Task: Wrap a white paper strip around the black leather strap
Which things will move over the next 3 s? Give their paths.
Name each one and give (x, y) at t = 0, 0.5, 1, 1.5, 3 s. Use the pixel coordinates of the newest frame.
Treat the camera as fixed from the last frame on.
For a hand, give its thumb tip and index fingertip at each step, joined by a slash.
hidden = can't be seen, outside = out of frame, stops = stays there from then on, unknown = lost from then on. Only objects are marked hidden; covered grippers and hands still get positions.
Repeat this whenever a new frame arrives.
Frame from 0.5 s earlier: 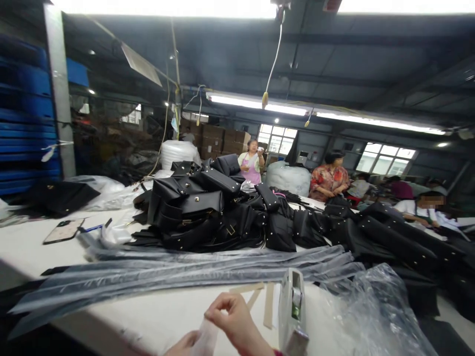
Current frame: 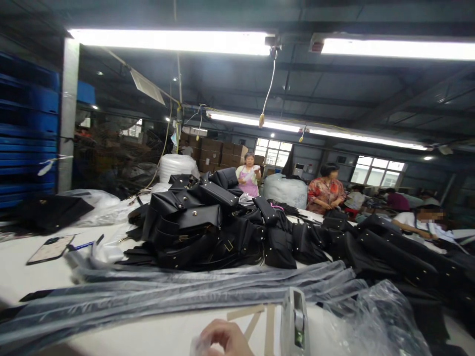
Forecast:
white paper strip: (200, 347) outside outside outside outside
right hand: (200, 355)/(199, 346) (216, 323)/(215, 322) outside/(194, 354) (214, 338)/(214, 346) (241, 343)/(232, 330)

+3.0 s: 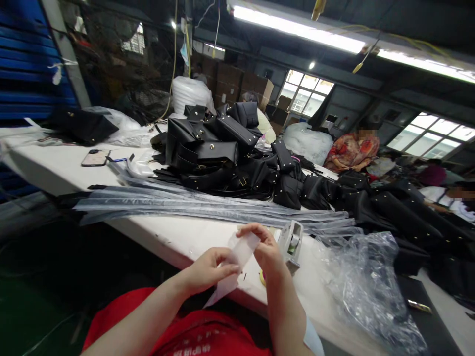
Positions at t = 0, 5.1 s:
white paper strip: (233, 265) (177, 279)
left hand: (240, 268)/(239, 271) (180, 285)/(186, 300)
right hand: (253, 241)/(246, 233) (247, 232)/(241, 232)

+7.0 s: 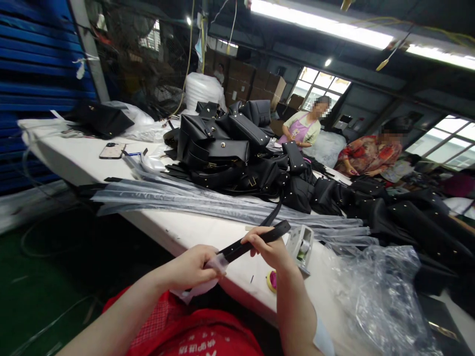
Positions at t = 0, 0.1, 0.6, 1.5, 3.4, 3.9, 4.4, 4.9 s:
white paper strip: (204, 279) (204, 280) (213, 259) (205, 285) (201, 290) (200, 293) (197, 295) (207, 280)
black leather strap: (256, 239) (256, 237) (258, 238) (259, 241) (239, 227) (240, 229) (239, 227) (243, 221)
left hand: (217, 274)/(218, 279) (220, 276)/(216, 280) (226, 265)/(216, 272) (221, 279)/(207, 277) (221, 239)/(217, 255) (223, 241)/(218, 257) (222, 239)/(219, 254) (226, 242)/(228, 255)

